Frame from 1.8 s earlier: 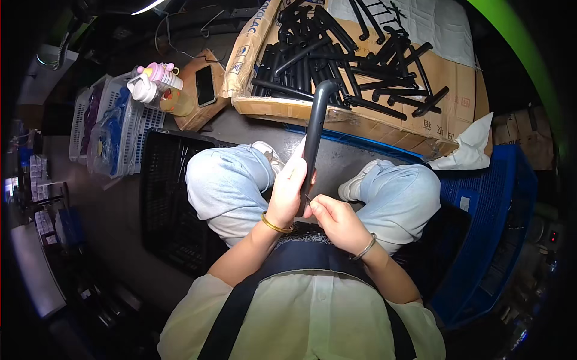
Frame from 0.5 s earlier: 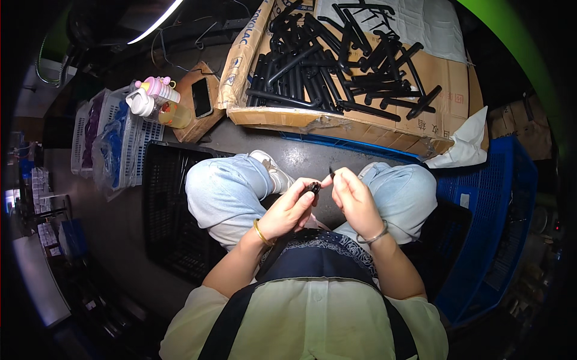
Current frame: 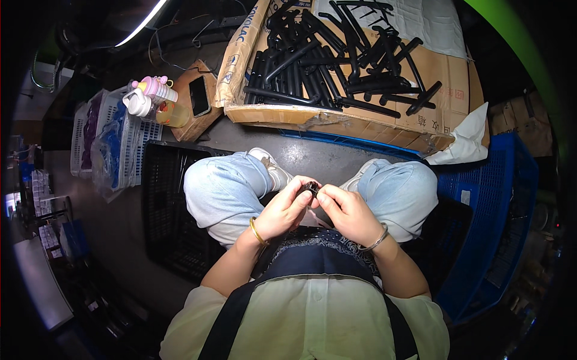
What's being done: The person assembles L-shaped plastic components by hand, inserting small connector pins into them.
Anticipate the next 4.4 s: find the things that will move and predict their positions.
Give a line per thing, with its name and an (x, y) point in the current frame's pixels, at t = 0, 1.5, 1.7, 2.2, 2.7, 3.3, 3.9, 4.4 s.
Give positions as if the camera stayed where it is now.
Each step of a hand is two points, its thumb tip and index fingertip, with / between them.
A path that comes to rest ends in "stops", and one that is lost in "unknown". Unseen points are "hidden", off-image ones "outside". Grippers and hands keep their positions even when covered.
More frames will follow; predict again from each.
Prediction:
black L-shaped plastic tube: (299, 203) (292, 212) (274, 217) (150, 267) (245, 219) (300, 191) (296, 187) (308, 199)
small black trimming knife: (320, 191) hidden (333, 170) (149, 253) (212, 236) (301, 208) (303, 208) (304, 213)
left hand: (309, 193)/(315, 188) (308, 205)/(310, 203) (295, 194)/(300, 188) (142, 271)/(144, 257) (236, 216)/(247, 204) (290, 212)/(295, 206) (296, 211)/(296, 205) (263, 193)/(282, 198)
right hand: (320, 197)/(319, 201) (340, 175)/(336, 182) (329, 177)/(324, 179) (143, 266)/(147, 262) (255, 196)/(252, 194) (303, 211)/(305, 221) (305, 213)/(305, 226) (330, 201)/(335, 189)

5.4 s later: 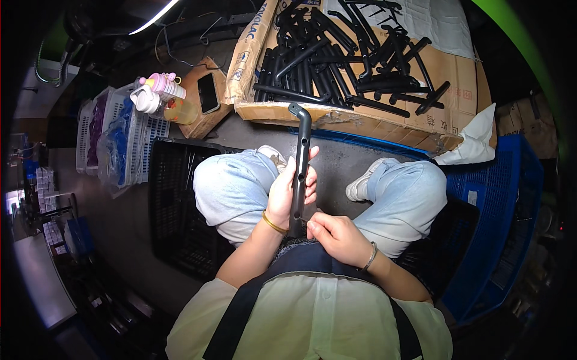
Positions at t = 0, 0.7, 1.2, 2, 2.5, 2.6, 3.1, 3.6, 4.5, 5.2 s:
black L-shaped plastic tube: (300, 171) (301, 171) (298, 168) (303, 162) (305, 162) (306, 164) (304, 180) (310, 202) (306, 199) (301, 183)
small black trimming knife: (307, 222) (304, 221) (310, 216) (310, 210) (311, 211) (311, 212) (348, 170) (348, 168) (333, 186) (317, 183)
left hand: (290, 156)/(315, 150) (293, 155)/(317, 150) (291, 156)/(308, 148) (299, 161)/(304, 145) (301, 163)/(301, 141) (302, 165)/(301, 143) (299, 171)/(311, 164) (321, 193)/(329, 186) (319, 192)/(320, 184) (309, 184)/(307, 183)
right hand: (311, 225)/(313, 232) (306, 224)/(310, 232) (306, 225)/(311, 227) (313, 211)/(313, 219) (313, 213)/(315, 221) (312, 213)/(314, 220) (341, 176)/(343, 169) (335, 168)/(329, 173) (336, 188)/(335, 190) (318, 191)/(313, 202)

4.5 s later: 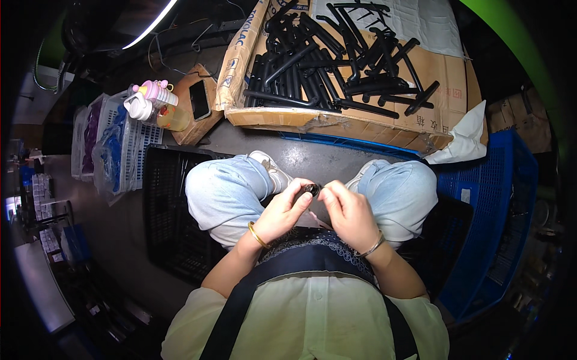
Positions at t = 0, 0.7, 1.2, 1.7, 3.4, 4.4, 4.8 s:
black L-shaped plastic tube: (298, 203) (292, 188) (295, 188) (301, 172) (293, 159) (305, 160) (187, 227)
small black trimming knife: (323, 190) (307, 188) (333, 181) hidden (322, 215) (328, 224) (326, 208)
left hand: (310, 196)/(312, 188) (299, 189)/(298, 188) (243, 166)/(279, 171) (300, 166)/(305, 146) (296, 157)/(278, 139) (287, 161)/(300, 145) (178, 214)/(178, 208)
right hand: (326, 191)/(325, 194) (308, 195)/(303, 206) (330, 185)/(326, 192) (306, 225)/(316, 219) (309, 219)/(307, 220) (307, 227)/(312, 214) (319, 209)/(317, 205)

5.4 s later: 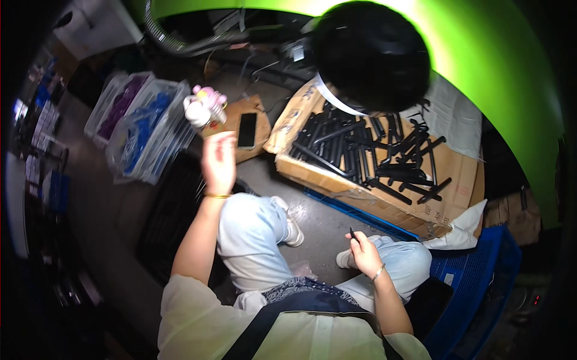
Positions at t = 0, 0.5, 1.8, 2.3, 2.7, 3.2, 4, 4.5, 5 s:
thin black branched plastic sprue: (408, 105) (408, 105) hidden hidden (411, 118) hidden hidden hidden hidden
left hand: (228, 147)/(229, 141) (353, 149)/(358, 137) (331, 167)/(328, 161) stops
right hand: (350, 241)/(347, 237) (356, 233)/(354, 226) (408, 112)/(414, 107) (410, 99)/(413, 95) (411, 121)/(414, 124) (414, 122)/(415, 118) (485, 246)/(498, 231) (439, 178)/(441, 178) (415, 135)/(416, 139)

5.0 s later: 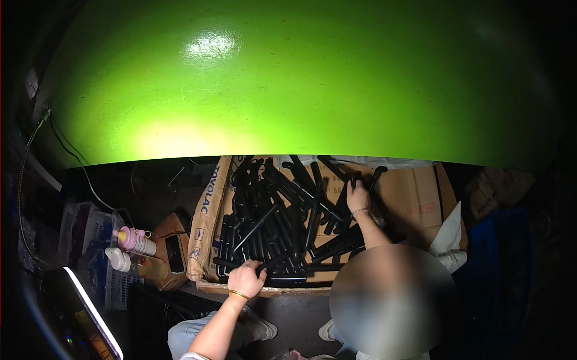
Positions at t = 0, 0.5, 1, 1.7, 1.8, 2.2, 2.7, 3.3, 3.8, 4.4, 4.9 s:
small black trimming knife: hidden hidden hidden hidden hidden hidden hidden hidden hidden (299, 343) outside
black L-shaped plastic tube: (273, 261) (273, 261) (279, 259) (273, 251) (276, 250) (272, 264) (265, 291) (276, 297) (268, 293) (271, 319) (270, 329)
black L-shaped plastic tube: (372, 183) hidden hidden (366, 192) (369, 194) (352, 206) stops
left hand: (265, 270)/(260, 265) (263, 270)/(258, 265) (268, 269)/(264, 263) (266, 267)/(256, 261) (267, 266)/(257, 260) (261, 273)/(252, 265) (266, 306)/(260, 303) (269, 317)/(266, 315) (264, 307)/(280, 303) (260, 330)/(280, 319) (258, 344)/(277, 333)
right hand: (350, 182)/(355, 183) (354, 169)/(358, 176) (324, 144)/(331, 140) (353, 216)/(353, 220) (358, 227)/(358, 227) (397, 233)/(397, 243) (387, 228)/(387, 240) (391, 238)/(391, 243) (315, 276)/(326, 253) (300, 350)/(297, 349) outside

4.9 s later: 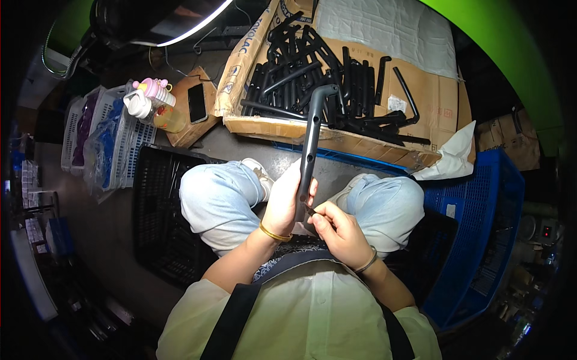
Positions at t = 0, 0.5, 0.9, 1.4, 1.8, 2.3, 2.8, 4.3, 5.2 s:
small black trimming knife: (313, 211) (308, 218) (308, 219) (308, 219) (308, 219) (307, 219) (323, 212) (306, 214) (329, 186)
black L-shaped plastic tube: (309, 151) (308, 155) (309, 155) (305, 154) (306, 155) (305, 157) (299, 155) (316, 154) (305, 207)
left hand: (296, 167)/(313, 161) (291, 170)/(311, 164) (292, 172)/(311, 167) (290, 173)/(308, 173) (291, 174)/(308, 169) (290, 172)/(306, 178) (291, 171)/(302, 156) (301, 186)/(303, 161) (305, 205)/(319, 188)
right hand: (315, 216)/(315, 218) (304, 220)/(309, 218) (303, 222)/(308, 220) (302, 219)/(306, 220) (301, 221)/(305, 221) (301, 222)/(304, 220) (301, 217)/(308, 204) (306, 217)/(305, 227) (317, 186)/(312, 191)

